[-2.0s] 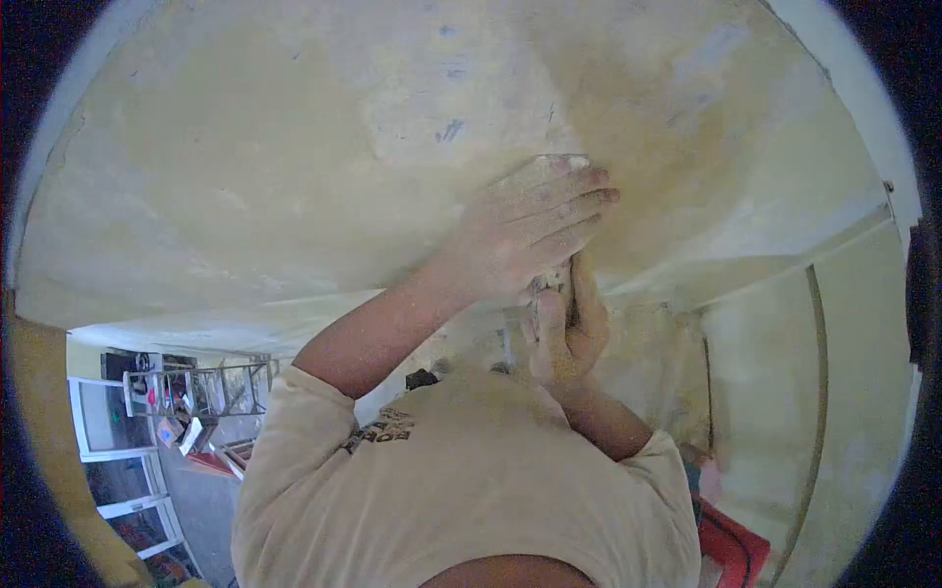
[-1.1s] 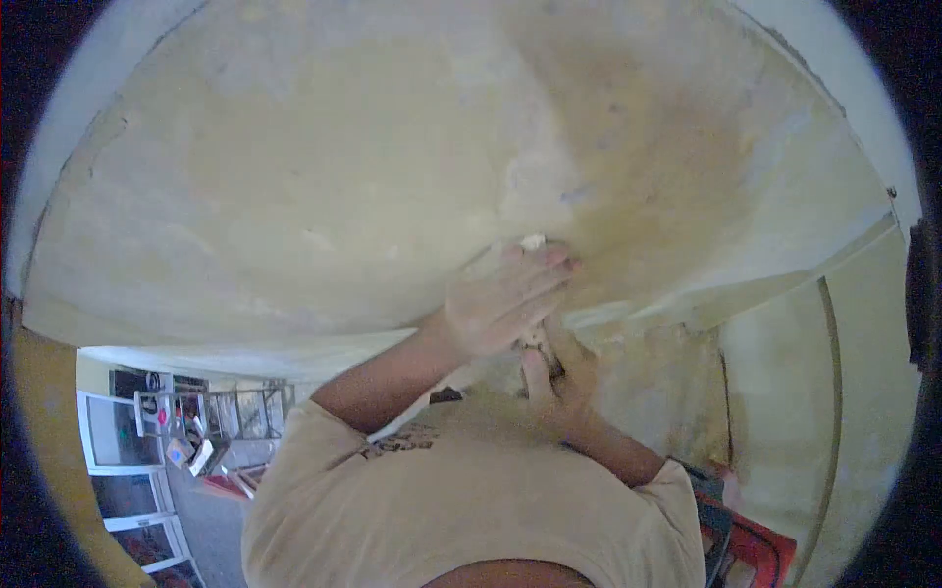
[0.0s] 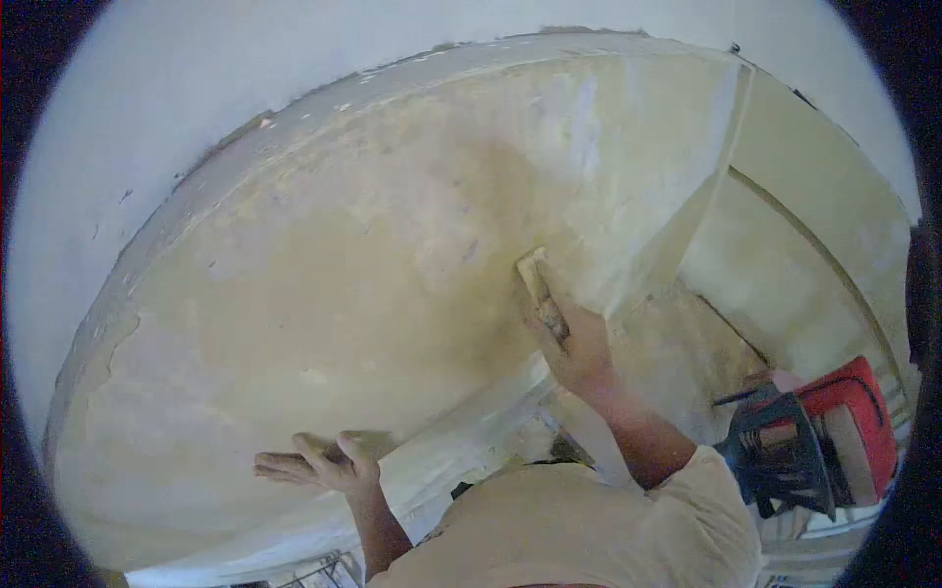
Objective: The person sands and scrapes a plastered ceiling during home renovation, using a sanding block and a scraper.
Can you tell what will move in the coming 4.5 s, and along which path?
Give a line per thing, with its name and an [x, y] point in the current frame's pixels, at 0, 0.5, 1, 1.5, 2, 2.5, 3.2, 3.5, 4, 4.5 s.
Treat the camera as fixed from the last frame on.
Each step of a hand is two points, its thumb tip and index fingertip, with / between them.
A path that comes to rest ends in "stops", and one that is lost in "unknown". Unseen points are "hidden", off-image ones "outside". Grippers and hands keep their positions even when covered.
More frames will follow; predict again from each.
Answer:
plaster-covered paint scraper: [546, 301] [579, 130] [567, 43] [571, 137] [568, 144] [585, 83] [595, 333] [613, 340] [655, 229] [614, 198]
left hand: [341, 435]/[290, 433] [313, 436]/[261, 436] [310, 436]/[253, 432] [303, 437]/[247, 431] [305, 436]/[250, 439] [316, 435]/[263, 442] [550, 382]/[549, 358] [582, 305]/[589, 306] [659, 264]/[684, 241] [624, 199]/[634, 165]
right hand: [541, 315]/[551, 264] [554, 132]/[559, 89] [549, 41]/[550, 13] [549, 129]/[553, 101] [550, 149]/[542, 106] [566, 75]/[570, 46] [591, 332]/[586, 324] [605, 348]/[597, 339] [674, 269]/[652, 245] [636, 234]/[619, 201]

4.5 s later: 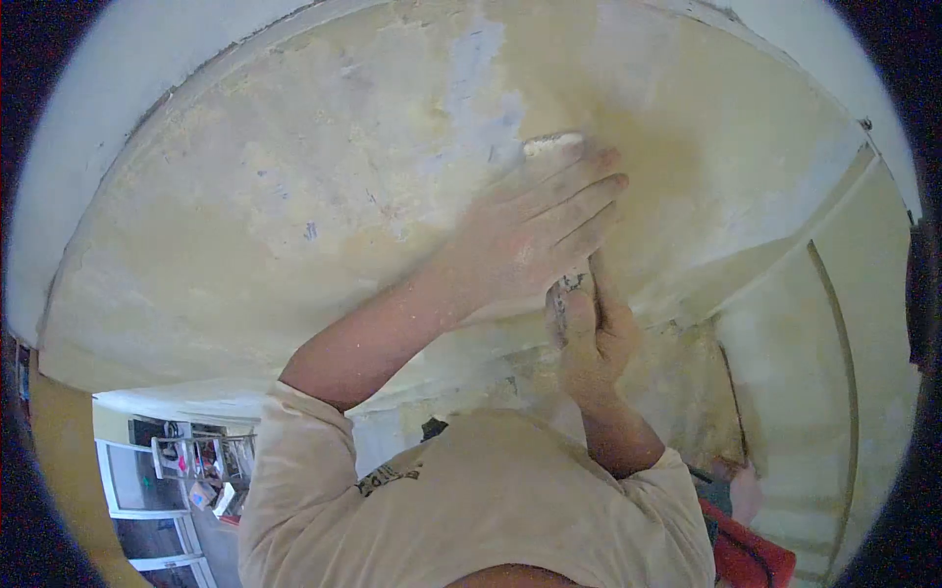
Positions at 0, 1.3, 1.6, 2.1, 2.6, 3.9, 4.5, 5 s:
plaster-covered paint scraper: [567, 241] [572, 234] [582, 226] [582, 232] [576, 246] [585, 250] [579, 247] [593, 234]
left hand: [576, 248]/[606, 214] [589, 246]/[595, 220] [592, 249]/[599, 219] [592, 252]/[599, 224] [592, 252]/[598, 225] [603, 243]/[609, 218] [604, 251]/[610, 226] [617, 236]/[615, 219]
right hand: [571, 293]/[583, 244] [587, 297]/[600, 245] [597, 289]/[610, 236] [595, 295]/[606, 237] [583, 310]/[599, 254] [599, 301]/[609, 248] [591, 303]/[607, 255] [607, 291]/[620, 243]

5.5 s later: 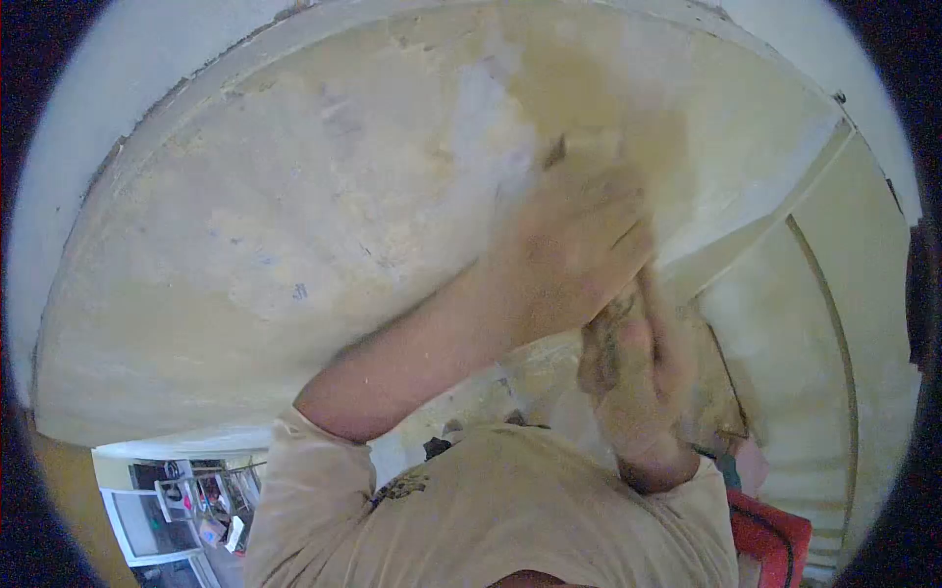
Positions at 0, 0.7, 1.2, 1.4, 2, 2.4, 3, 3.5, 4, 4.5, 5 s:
plaster-covered paint scraper: [605, 259] [628, 245] [616, 244] [595, 266] [608, 241] [584, 264] [560, 273] [560, 280] [607, 210] [607, 234] [610, 228]
left hand: [633, 260]/[632, 240] [630, 264]/[634, 244] [622, 254]/[627, 223] [617, 265]/[628, 236] [617, 262]/[625, 233] [599, 242]/[602, 221] [573, 256]/[579, 237] [572, 276]/[585, 244] [622, 230]/[628, 203] [617, 233]/[619, 215] [627, 229]/[628, 209]
right hand: [631, 320]/[628, 254] [651, 294]/[645, 239] [636, 302]/[636, 245] [617, 323]/[627, 259] [627, 302]/[626, 244] [608, 316]/[612, 256] [588, 315]/[595, 258] [580, 328]/[593, 270] [623, 268]/[622, 219] [613, 271]/[620, 230] [621, 260]/[623, 225]

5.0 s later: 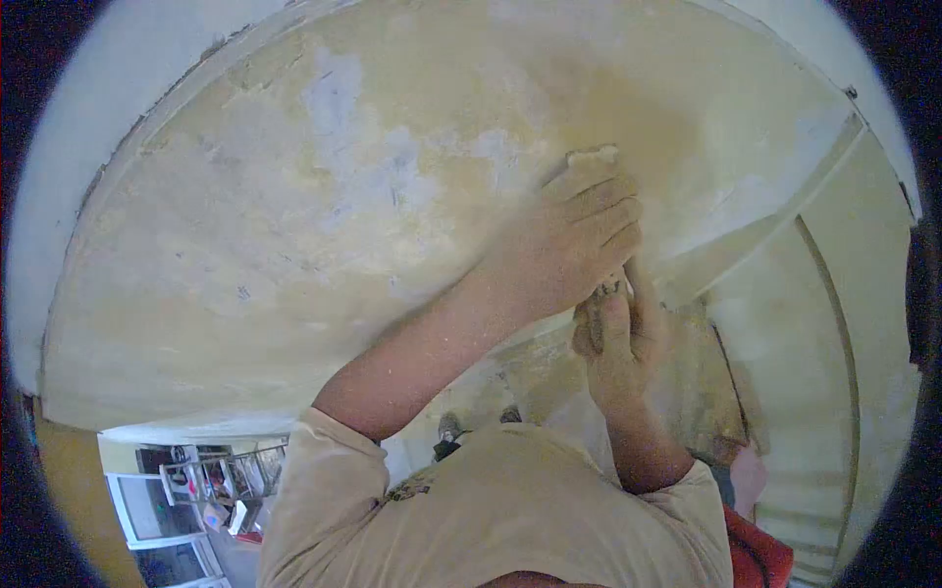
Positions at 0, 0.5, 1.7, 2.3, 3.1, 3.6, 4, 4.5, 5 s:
plaster-covered paint scraper: [603, 254] [562, 348] [455, 362] [458, 379] [440, 372] [381, 390] [357, 387] stops
left hand: [622, 259]/[624, 235] [455, 338]/[449, 303] [261, 373]/[210, 368] [258, 379]/[209, 376] [274, 394]/[232, 390] [231, 404]/[194, 398] unknown
right hand: [613, 292]/[621, 248] [564, 364]/[558, 368] [453, 353]/[441, 363] [458, 373]/[453, 385] [431, 374]/[438, 351] [378, 383]/[374, 366] [352, 382]/[348, 366] stops

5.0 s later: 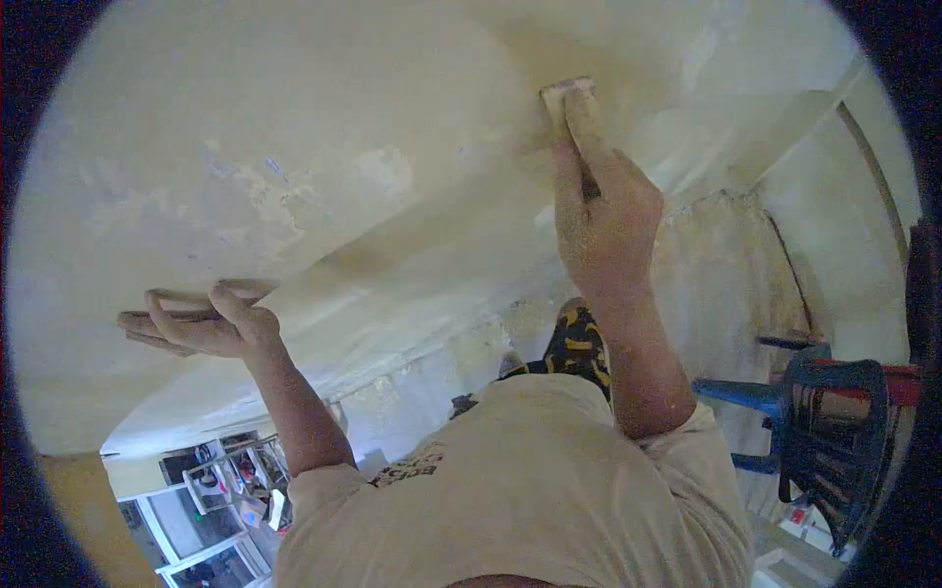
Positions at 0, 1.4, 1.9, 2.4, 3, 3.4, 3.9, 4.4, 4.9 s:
plaster-covered paint scraper: [581, 157] [604, 145] [615, 155] [623, 143] [588, 194] [587, 190] [590, 188] [585, 220] [565, 287]
left hand: [217, 284]/[146, 292] [217, 285]/[146, 290] [229, 284]/[151, 292] [211, 291]/[141, 297] [238, 286]/[158, 290] [231, 305]/[179, 294] [247, 302]/[193, 281] [246, 296]/[173, 292] [557, 245]/[581, 243]
right hand: [559, 155]/[568, 98] [581, 141]/[595, 83] [598, 146]/[614, 97] [603, 137]/[619, 81] [568, 190]/[582, 148] [573, 183]/[584, 141] [576, 184]/[588, 145] [578, 226]/[586, 182] [566, 280]/[554, 272]

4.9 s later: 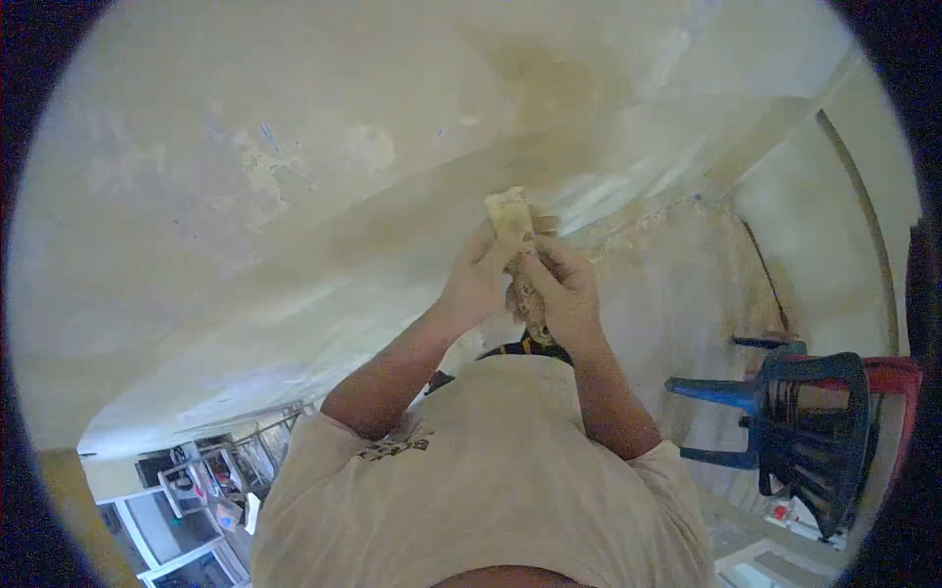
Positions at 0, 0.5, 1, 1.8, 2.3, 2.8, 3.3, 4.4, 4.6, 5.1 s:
plaster-covered paint scraper: [521, 262] [538, 208] [533, 198] [536, 191] [532, 177] [515, 183] [509, 175] [554, 216] [557, 206] [563, 215]
left hand: [512, 220]/[536, 221] [526, 148]/[553, 179] [527, 131]/[547, 164] [522, 130]/[551, 166] [528, 120]/[542, 145] [505, 129]/[521, 155] [500, 128]/[516, 154] [547, 159]/[567, 194] [556, 149]/[574, 189] [563, 157]/[580, 200]
right hand: [522, 255]/[511, 249] [550, 223]/[534, 219] [544, 223]/[529, 219] [544, 216]/[528, 216] [541, 203]/[527, 218] [521, 216]/[510, 212] [518, 203]/[503, 211] [555, 228]/[554, 202] [558, 226]/[554, 200] [564, 232]/[564, 202]

